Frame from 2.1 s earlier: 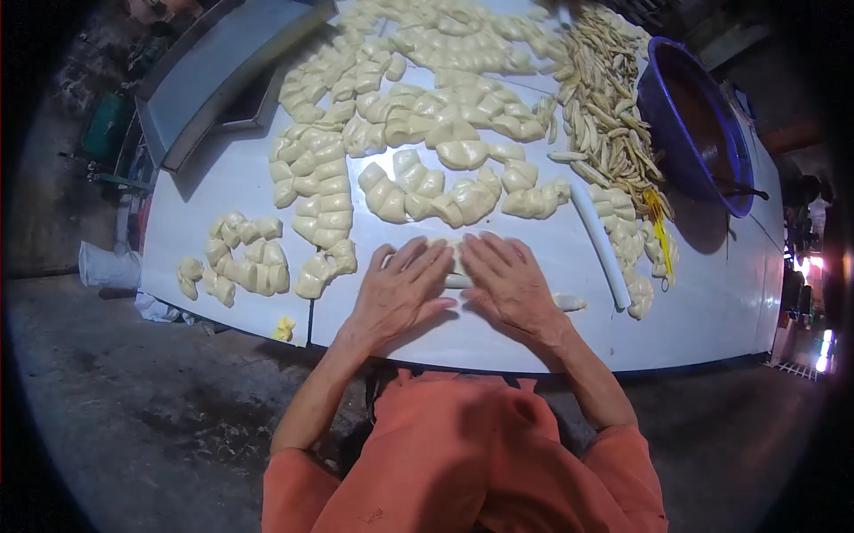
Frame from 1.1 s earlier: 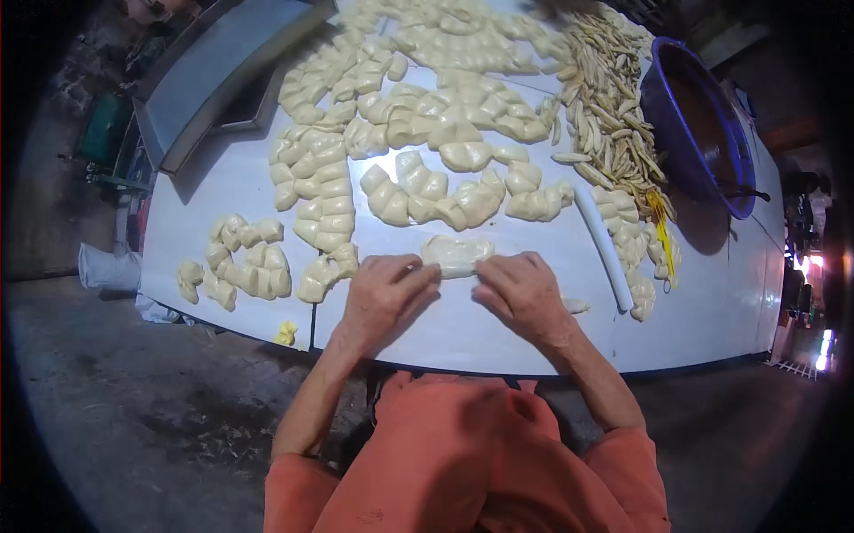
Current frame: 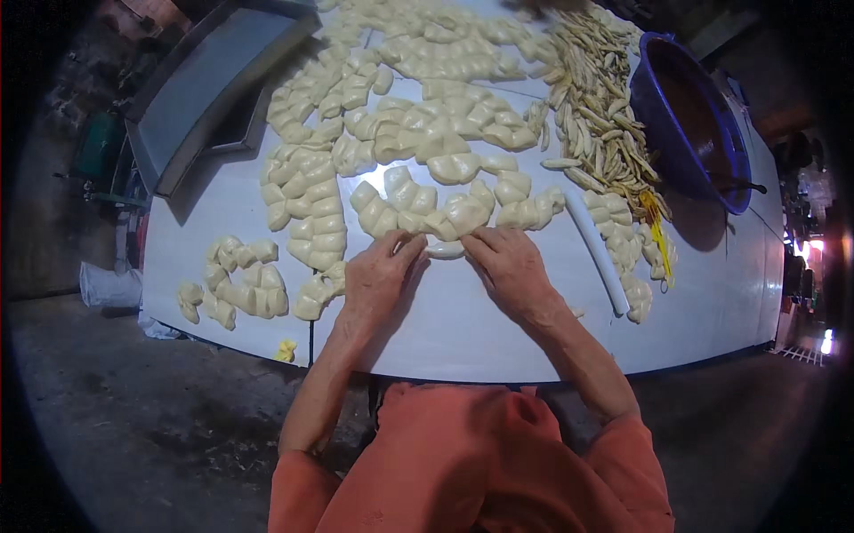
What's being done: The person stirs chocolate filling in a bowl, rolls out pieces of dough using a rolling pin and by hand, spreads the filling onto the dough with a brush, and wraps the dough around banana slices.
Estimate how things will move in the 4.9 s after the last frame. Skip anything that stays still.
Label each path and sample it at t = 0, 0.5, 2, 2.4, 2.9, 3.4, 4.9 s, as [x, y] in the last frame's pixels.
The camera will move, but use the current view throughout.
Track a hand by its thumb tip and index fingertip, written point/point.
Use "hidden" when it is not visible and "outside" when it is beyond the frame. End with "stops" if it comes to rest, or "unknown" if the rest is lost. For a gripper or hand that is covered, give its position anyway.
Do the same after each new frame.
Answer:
dough wrapped around banana slice: [444, 248] [497, 265] [543, 294] [541, 292] [545, 293] [318, 169] [173, 152]
rolled dough pastry: [576, 312] [576, 312] [578, 281] [571, 280] [562, 284] [287, 163] [161, 156]
left hand: [426, 260]/[424, 237] [468, 272]/[467, 259] [515, 295]/[520, 287] [518, 295]/[530, 264] [512, 294]/[511, 282] [279, 192]/[275, 174] [153, 327]/[143, 312]
right hand: [475, 260]/[469, 237] [531, 267]/[526, 255] [565, 304]/[568, 293] [560, 300]/[569, 273] [567, 290]/[563, 281] [357, 148]/[353, 138] [382, 304]/[375, 267]

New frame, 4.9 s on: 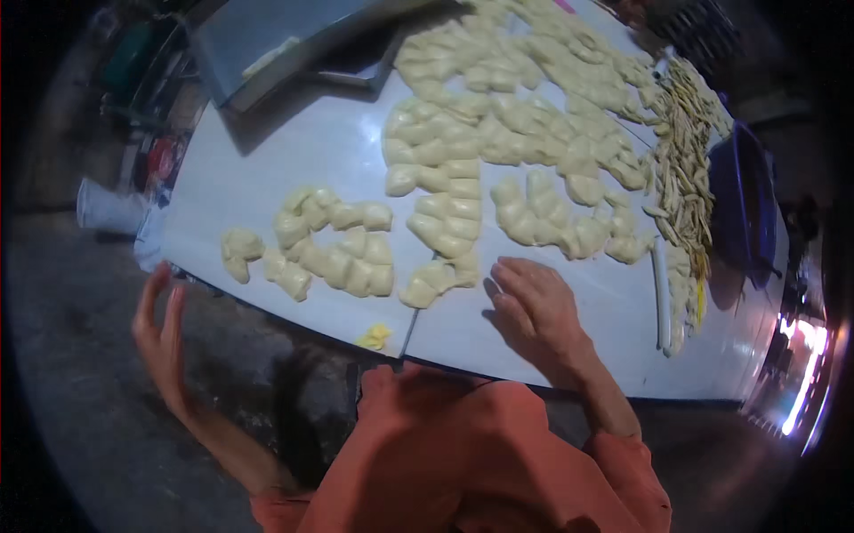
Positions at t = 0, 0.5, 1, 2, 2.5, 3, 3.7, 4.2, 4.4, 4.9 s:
piece of dough: hidden hidden hidden hidden hidden hidden [641, 249] [654, 255] [657, 257] [709, 349]
left hand: [169, 289]/[155, 266] [308, 327]/[297, 296] [382, 323]/[375, 285] [357, 343]/[345, 311] [245, 343]/[237, 326] [330, 295]/[327, 269] [611, 262]/[621, 237] [617, 258]/[639, 224] [620, 249]/[634, 232] [615, 235]/[625, 214]
right hand: [487, 302]/[488, 264] [590, 303]/[624, 288] [544, 331]/[581, 296] [527, 331]/[541, 283] [526, 310]/[547, 266] [611, 325]/[636, 309] [628, 239]/[633, 221] [638, 247]/[627, 238] [629, 255]/[627, 243] [684, 358]/[680, 335]

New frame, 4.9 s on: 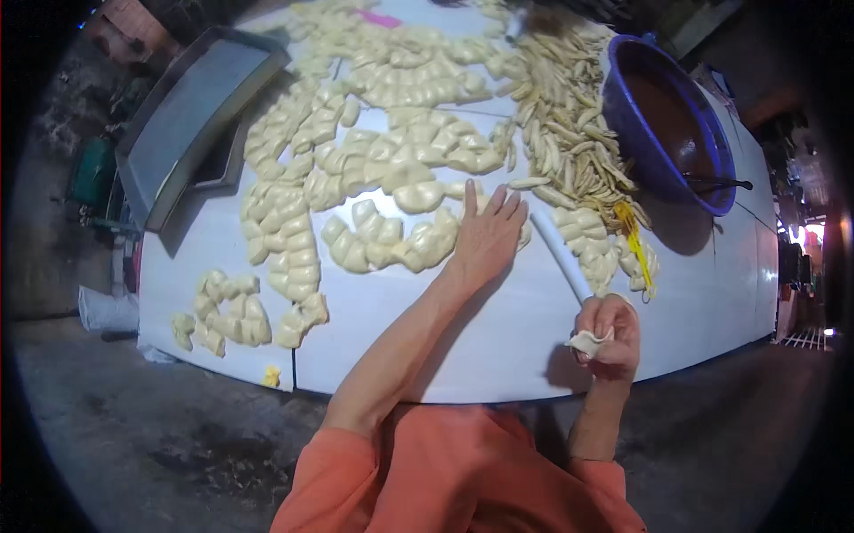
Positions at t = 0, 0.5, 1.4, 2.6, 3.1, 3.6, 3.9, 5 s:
piece of dough: [587, 342] [417, 338] [422, 338] [406, 320] stops
white rolling pin: [562, 257] [562, 257] [562, 257] [423, 333] [428, 293] [422, 350] [425, 368] [514, 279]
left hand: [513, 228]/[519, 201] [379, 331]/[375, 313] [427, 382]/[420, 332] [400, 326]/[376, 285] [406, 277]/[385, 225] [410, 352]/[390, 307] [409, 380]/[385, 337] [392, 326]/[385, 299]
right hand: [596, 352]/[589, 324] [416, 338]/[422, 325] [448, 358]/[455, 312] [441, 325]/[442, 283] [445, 309]/[451, 271] [449, 363]/[445, 328] [452, 374]/[448, 342] [521, 310]/[537, 278]

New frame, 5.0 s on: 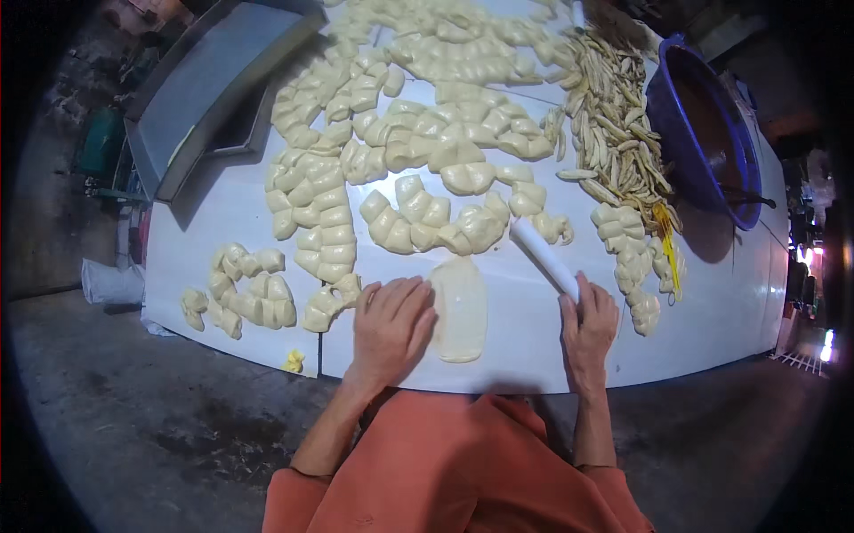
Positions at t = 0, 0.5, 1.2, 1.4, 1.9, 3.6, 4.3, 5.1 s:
piece of dough: [458, 309] [456, 312] [441, 304] stops
piece of dough: hidden hidden [559, 232] [559, 232] [543, 226] [541, 306] [541, 317] [536, 306]
white rolling pin: [555, 270] [553, 281] [553, 281] [552, 277] [604, 271] stops
left hand: [430, 312]/[425, 283] [460, 326]/[437, 268] [447, 397]/[442, 343] [451, 365]/[447, 318] [534, 241]/[542, 211] [521, 330]/[533, 302] [527, 359]/[535, 316] [550, 350]/[528, 289]
right hand: [557, 302]/[577, 271] [455, 329]/[462, 274] [489, 369]/[490, 327] [550, 292]/[562, 260] [542, 242]/[552, 210] [537, 311]/[537, 298] [540, 359]/[549, 315] [536, 360]/[541, 319]

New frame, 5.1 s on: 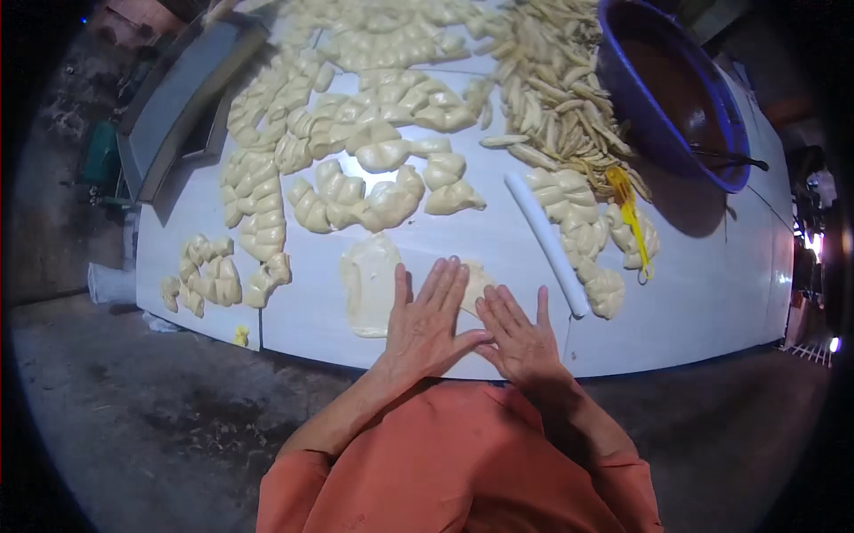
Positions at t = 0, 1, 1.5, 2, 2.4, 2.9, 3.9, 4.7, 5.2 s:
piece of dough: [474, 285] [456, 291] [465, 278] stops
white rolling pin: [548, 244] [548, 244] [546, 239] [466, 302] [464, 242] [470, 253] [472, 262] [474, 279] [476, 337]
left hand: [488, 333]/[461, 266] [473, 366]/[451, 308] [480, 370]/[469, 317] [457, 336]/[436, 288] [441, 214]/[419, 169] [451, 237]/[452, 187] [442, 228]/[432, 186] [455, 260]/[440, 208] [462, 355]/[451, 311]
right hand: [478, 344]/[480, 300] [474, 330]/[474, 275] [525, 301]/[531, 263] [512, 308]/[501, 269] [477, 204]/[492, 158] [476, 267]/[490, 227] [495, 224]/[500, 183] [494, 270]/[498, 227] [506, 342]/[499, 313]

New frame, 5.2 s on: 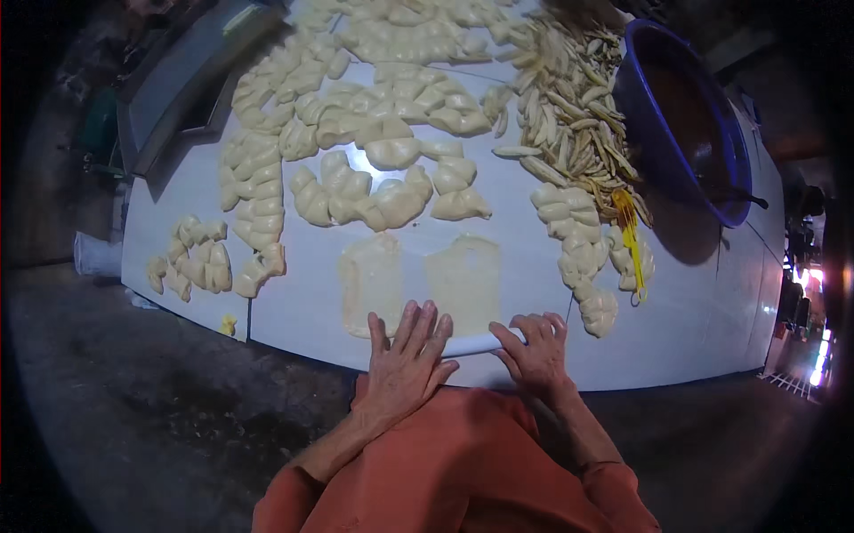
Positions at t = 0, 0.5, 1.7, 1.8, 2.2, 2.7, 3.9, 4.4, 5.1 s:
white rolling pin: [470, 344] [467, 263] [539, 243] stops
yellow pastry brush: [631, 239] [631, 239] [631, 239] [631, 239] [631, 239] [629, 238] [684, 174] [695, 180] [515, 316]
left hand: [454, 361]/[446, 317] [445, 213]/[432, 166] [469, 314]/[460, 252] [465, 320]/[451, 261] [463, 381]/[454, 320] [451, 379]/[460, 336] [441, 373]/[452, 344] [440, 374]/[443, 345] [451, 369]/[449, 344]
right hand: [497, 350]/[494, 321] [492, 267]/[499, 220] [471, 296]/[482, 239] [479, 308]/[488, 251] [484, 376]/[491, 323] [630, 260]/[638, 248] [685, 169]/[681, 171] [698, 171]/[691, 176] [524, 322]/[527, 314]

